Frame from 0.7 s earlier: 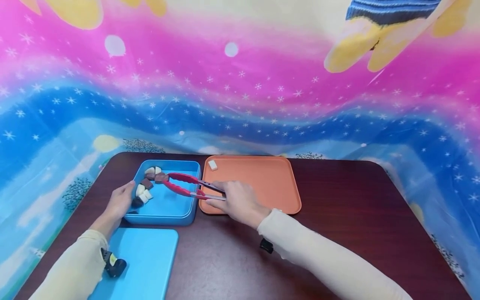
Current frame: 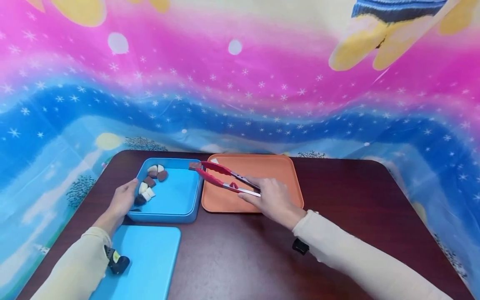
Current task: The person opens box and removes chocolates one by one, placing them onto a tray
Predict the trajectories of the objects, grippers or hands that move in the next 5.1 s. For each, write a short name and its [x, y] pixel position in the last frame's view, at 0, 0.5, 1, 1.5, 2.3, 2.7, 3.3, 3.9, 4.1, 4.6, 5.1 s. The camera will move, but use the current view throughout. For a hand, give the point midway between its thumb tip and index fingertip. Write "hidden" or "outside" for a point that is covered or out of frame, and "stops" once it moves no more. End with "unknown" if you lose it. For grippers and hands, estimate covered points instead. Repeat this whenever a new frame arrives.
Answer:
red-tipped metal tongs: [229, 179] [251, 181] [259, 177] [252, 172] [191, 193] [180, 195] [175, 194] [177, 193] [182, 194] [195, 197] [213, 197]
brown rectangular chocolate: [194, 167] [221, 167] [232, 166] stops
white rectangular chocolate: [149, 194] [149, 194] [149, 194] [149, 194] [149, 194] [149, 194] [149, 194] [148, 184] [151, 183] [160, 184] [179, 181]
right hand: [242, 186] [263, 187] [268, 184] [260, 185] [204, 206] [190, 201] [187, 202] [187, 200] [192, 201] [206, 207] [227, 203]

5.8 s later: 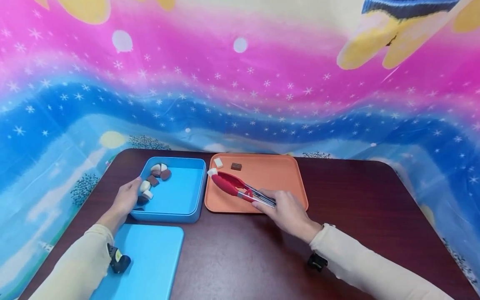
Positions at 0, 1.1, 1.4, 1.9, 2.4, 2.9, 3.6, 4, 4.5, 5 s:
red-tipped metal tongs: [244, 191] [245, 194] [247, 192] [248, 191] [251, 187] [250, 184] [242, 186] [232, 187] [216, 190] [201, 188]
right hand: [256, 197] [253, 201] [255, 201] [257, 200] [261, 196] [261, 192] [253, 191] [244, 192] [232, 200] [215, 198]

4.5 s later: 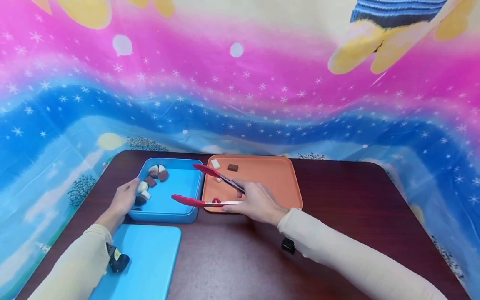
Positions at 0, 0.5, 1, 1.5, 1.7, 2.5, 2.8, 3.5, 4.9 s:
red-tipped metal tongs: [213, 190] [198, 188] [188, 184] [185, 182] [185, 182] [187, 179] [199, 181] [242, 191] [271, 188]
brown oval chocolate: [163, 175] [163, 175] [163, 175] [163, 175] [163, 175] [162, 172] [169, 170] [212, 173] [246, 174]
right hand: [228, 200] [212, 198] [199, 187] [196, 186] [196, 188] [197, 185] [208, 188] [255, 197] [281, 197]

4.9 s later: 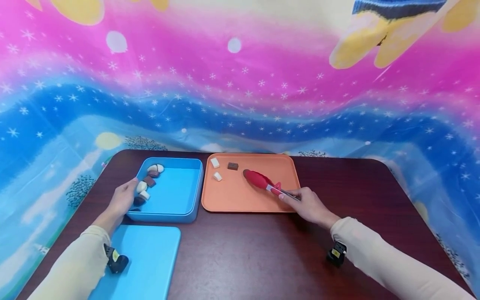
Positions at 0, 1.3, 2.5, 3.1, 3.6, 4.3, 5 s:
red-tipped metal tongs: [271, 187] [265, 182] [200, 190] [178, 193] [171, 196] [183, 187] [219, 192]
white heart-shaped chocolate: [145, 195] [145, 195] [145, 195] [145, 195] [145, 195] [149, 176] [184, 176]
right hand: [282, 196] [275, 191] [212, 195] [189, 195] [183, 199] [193, 192] [232, 198]

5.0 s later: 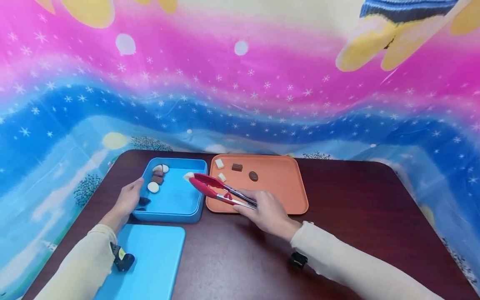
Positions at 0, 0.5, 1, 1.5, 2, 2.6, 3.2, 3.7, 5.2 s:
red-tipped metal tongs: [223, 193] [248, 192] [263, 192] [269, 190] [265, 187] [265, 187] [266, 187] [257, 189] [214, 195]
white heart-shaped chocolate: [189, 177] [216, 175] [231, 173] [241, 174] [241, 174] stops
right hand: [236, 199] [263, 200] [278, 200] [285, 199] [282, 196] [280, 194] [279, 194] [270, 195] [225, 201]

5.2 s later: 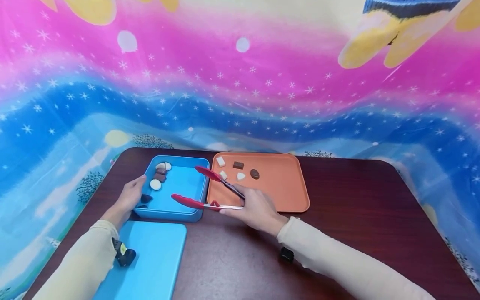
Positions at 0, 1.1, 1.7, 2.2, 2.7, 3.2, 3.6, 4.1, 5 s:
red-tipped metal tongs: [215, 193] [197, 183] [191, 178] [188, 175] [186, 175] [186, 174] [186, 173] [183, 173] [187, 177]
right hand: [226, 198] [205, 187] [201, 181] [198, 182] [195, 182] [195, 183] [196, 187] stops

